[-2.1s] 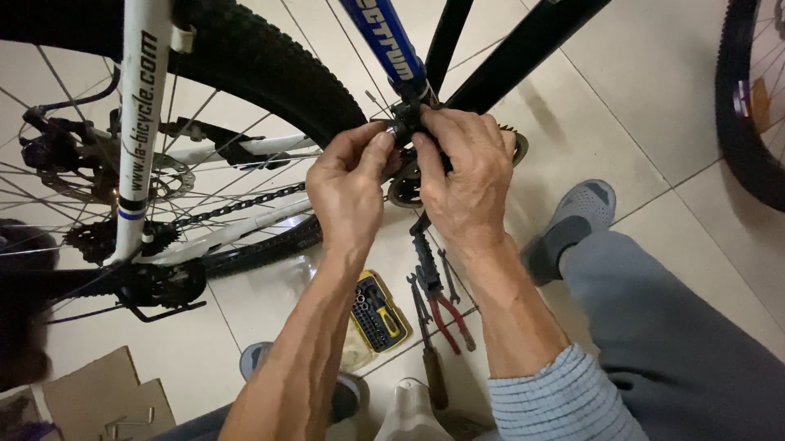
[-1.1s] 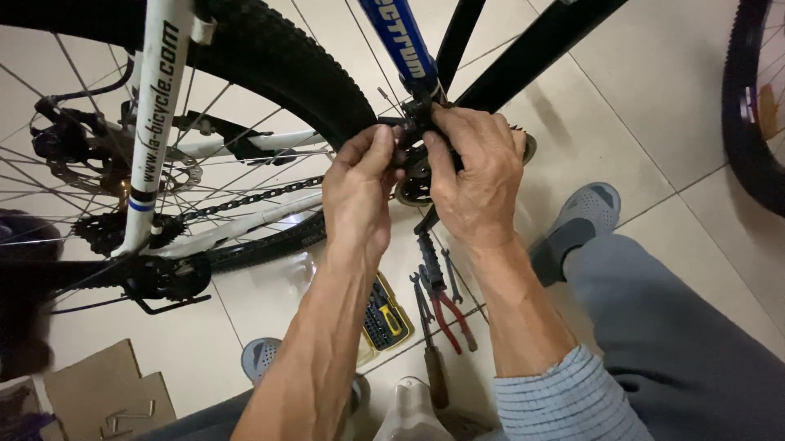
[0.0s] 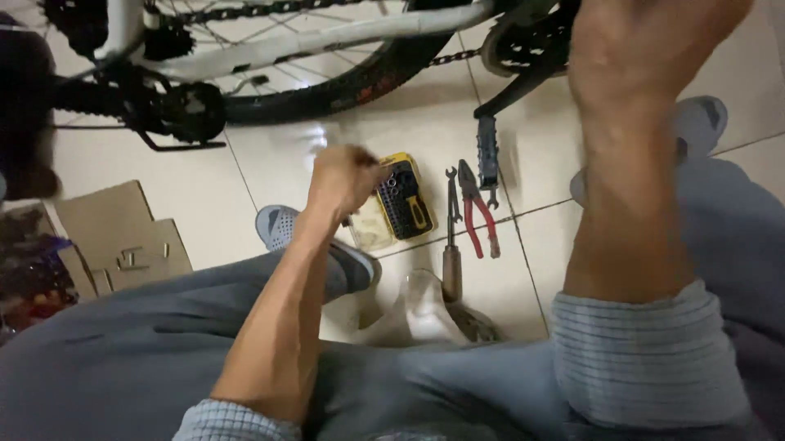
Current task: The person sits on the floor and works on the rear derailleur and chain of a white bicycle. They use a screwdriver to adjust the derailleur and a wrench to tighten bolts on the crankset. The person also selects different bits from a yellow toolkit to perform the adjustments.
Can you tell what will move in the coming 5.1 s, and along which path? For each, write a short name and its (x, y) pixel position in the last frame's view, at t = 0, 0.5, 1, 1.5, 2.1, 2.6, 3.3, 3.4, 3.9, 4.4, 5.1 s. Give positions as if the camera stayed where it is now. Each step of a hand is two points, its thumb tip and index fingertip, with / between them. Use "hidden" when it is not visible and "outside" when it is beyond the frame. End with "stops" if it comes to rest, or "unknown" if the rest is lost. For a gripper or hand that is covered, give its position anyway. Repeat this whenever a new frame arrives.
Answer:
small silver socket: (402, 141) (350, 210) (352, 228) stops
small silver socket: hidden (344, 193) (344, 193) (341, 194) hidden hidden outside outside outside outside hidden
left hand: (382, 171)/(378, 170) (355, 230)/(354, 229) (358, 216)/(340, 216) (347, 202)/(330, 199) (336, 187)/(332, 188) (391, 109)/(390, 101) outside outside outside outside (371, 161)/(372, 159)

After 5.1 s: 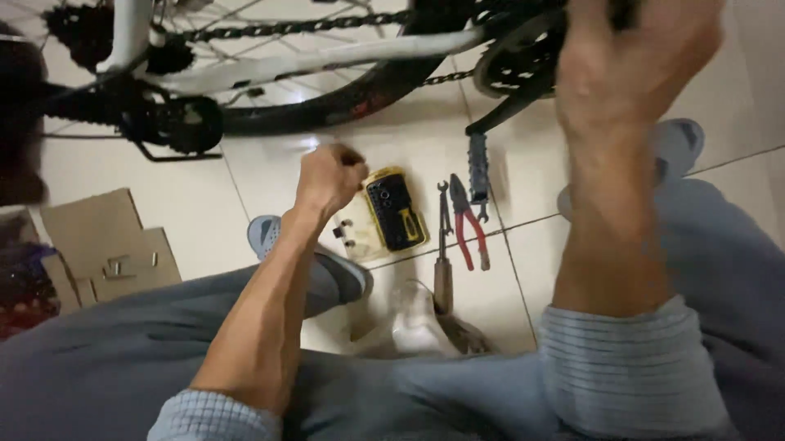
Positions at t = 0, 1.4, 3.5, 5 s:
small silver socket: (340, 230) hidden hidden (394, 130)
left hand: (362, 168)/(363, 165) outside (333, 208)/(340, 199) (401, 142)/(402, 131)

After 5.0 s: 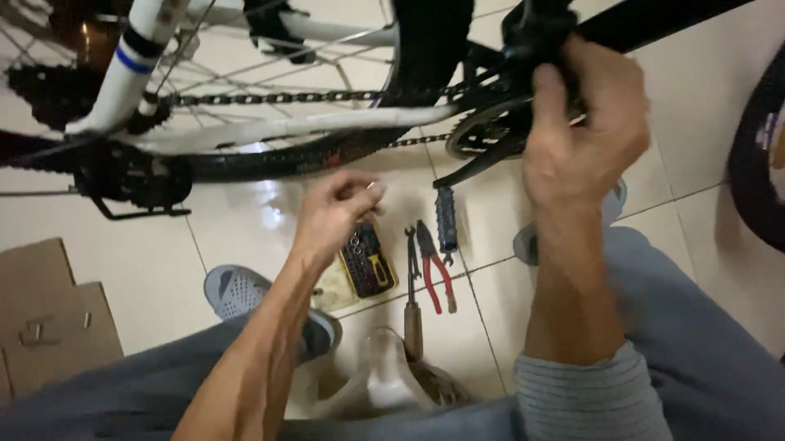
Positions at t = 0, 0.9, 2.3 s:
small silver socket: (372, 186) (529, 57) hidden
left hand: (376, 196)/(376, 185) (523, 78)/(528, 44) (516, 86)/(508, 88)
right hand: (545, 77)/(566, 49) (569, 74)/(582, 40) (547, 97)/(559, 60)

